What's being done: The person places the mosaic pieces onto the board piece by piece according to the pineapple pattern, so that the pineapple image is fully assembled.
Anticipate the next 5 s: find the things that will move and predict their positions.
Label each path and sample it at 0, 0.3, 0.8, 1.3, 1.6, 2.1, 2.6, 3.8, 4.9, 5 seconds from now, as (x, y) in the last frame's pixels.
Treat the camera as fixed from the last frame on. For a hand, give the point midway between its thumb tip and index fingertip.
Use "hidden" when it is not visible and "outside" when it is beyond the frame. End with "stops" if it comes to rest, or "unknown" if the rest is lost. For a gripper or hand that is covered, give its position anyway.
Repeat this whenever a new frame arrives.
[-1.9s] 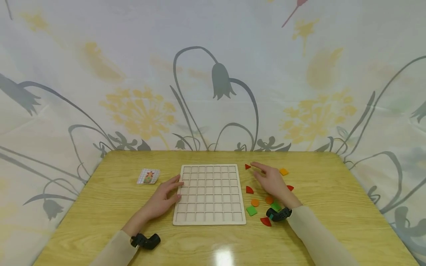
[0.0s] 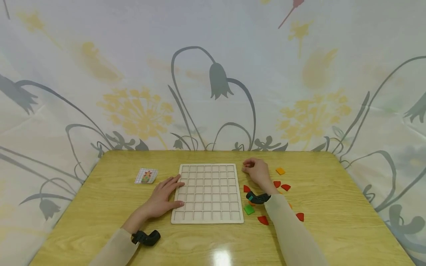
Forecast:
red triangle tile: (246, 166) (246, 164) (225, 169) (209, 173) stops
right hand: (244, 166) (244, 163) (226, 168) (211, 173) (210, 175) (209, 176) (214, 173) (290, 166) (290, 171) (289, 171)

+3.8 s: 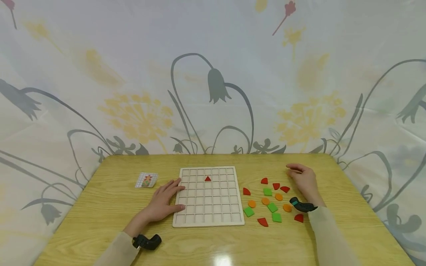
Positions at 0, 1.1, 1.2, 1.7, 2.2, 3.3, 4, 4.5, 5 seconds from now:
orange square tile: hidden (287, 175) (287, 174) (287, 172) (268, 172) (209, 183) stops
right hand: (288, 168) (288, 173) (288, 173) (287, 171) (268, 171) (212, 183) (211, 185) (210, 186) (220, 176)

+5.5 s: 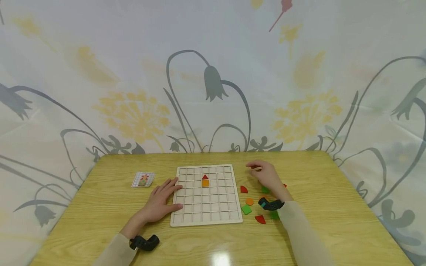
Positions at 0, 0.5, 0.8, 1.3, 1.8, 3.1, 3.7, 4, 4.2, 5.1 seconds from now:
red quarter-circle tile: (261, 179) (261, 179) (261, 178) (262, 177) (261, 174) (216, 178) (214, 182) stops
right hand: (249, 168) (261, 173) (262, 176) (263, 177) (262, 173) (217, 181) (216, 183) (216, 182) stops

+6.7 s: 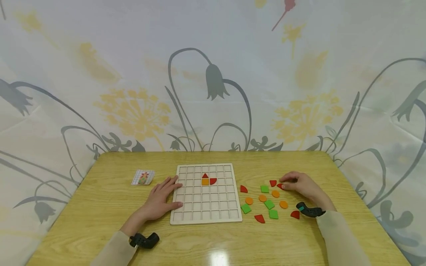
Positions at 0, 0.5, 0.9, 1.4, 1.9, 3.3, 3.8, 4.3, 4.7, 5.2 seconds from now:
red quarter-circle tile: (281, 185) (282, 187) (282, 189) (274, 174) (234, 176) (198, 180) stops
right hand: (281, 182) (282, 185) (284, 187) (274, 174) (235, 175) (198, 183) (198, 183) (201, 180) (212, 170) (248, 171)

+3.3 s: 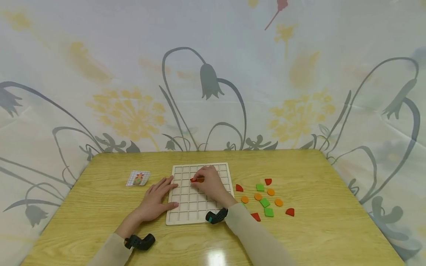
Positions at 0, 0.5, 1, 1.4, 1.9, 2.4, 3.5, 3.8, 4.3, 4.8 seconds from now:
orange circle tile: (271, 192) (271, 192) (271, 192) (271, 192) hidden hidden (270, 192) (271, 192) (263, 188) (231, 185)
right hand: (194, 183) (194, 183) (196, 180) (208, 170) (243, 170) (263, 184) (270, 193) (270, 192) (261, 188) (230, 185)

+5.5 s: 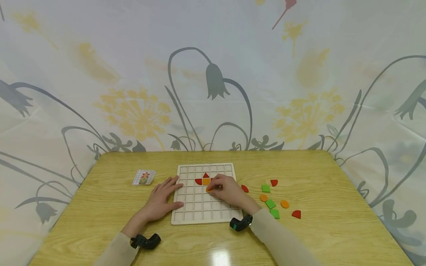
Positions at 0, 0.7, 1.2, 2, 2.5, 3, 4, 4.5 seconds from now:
red quarter-circle tile: (274, 183) (274, 183) (274, 183) (274, 183) (274, 183) (275, 182) (279, 178) (268, 176)
right hand: (210, 191) (208, 188) (212, 184) (268, 176) (275, 181) (275, 181) (278, 178) (268, 174)

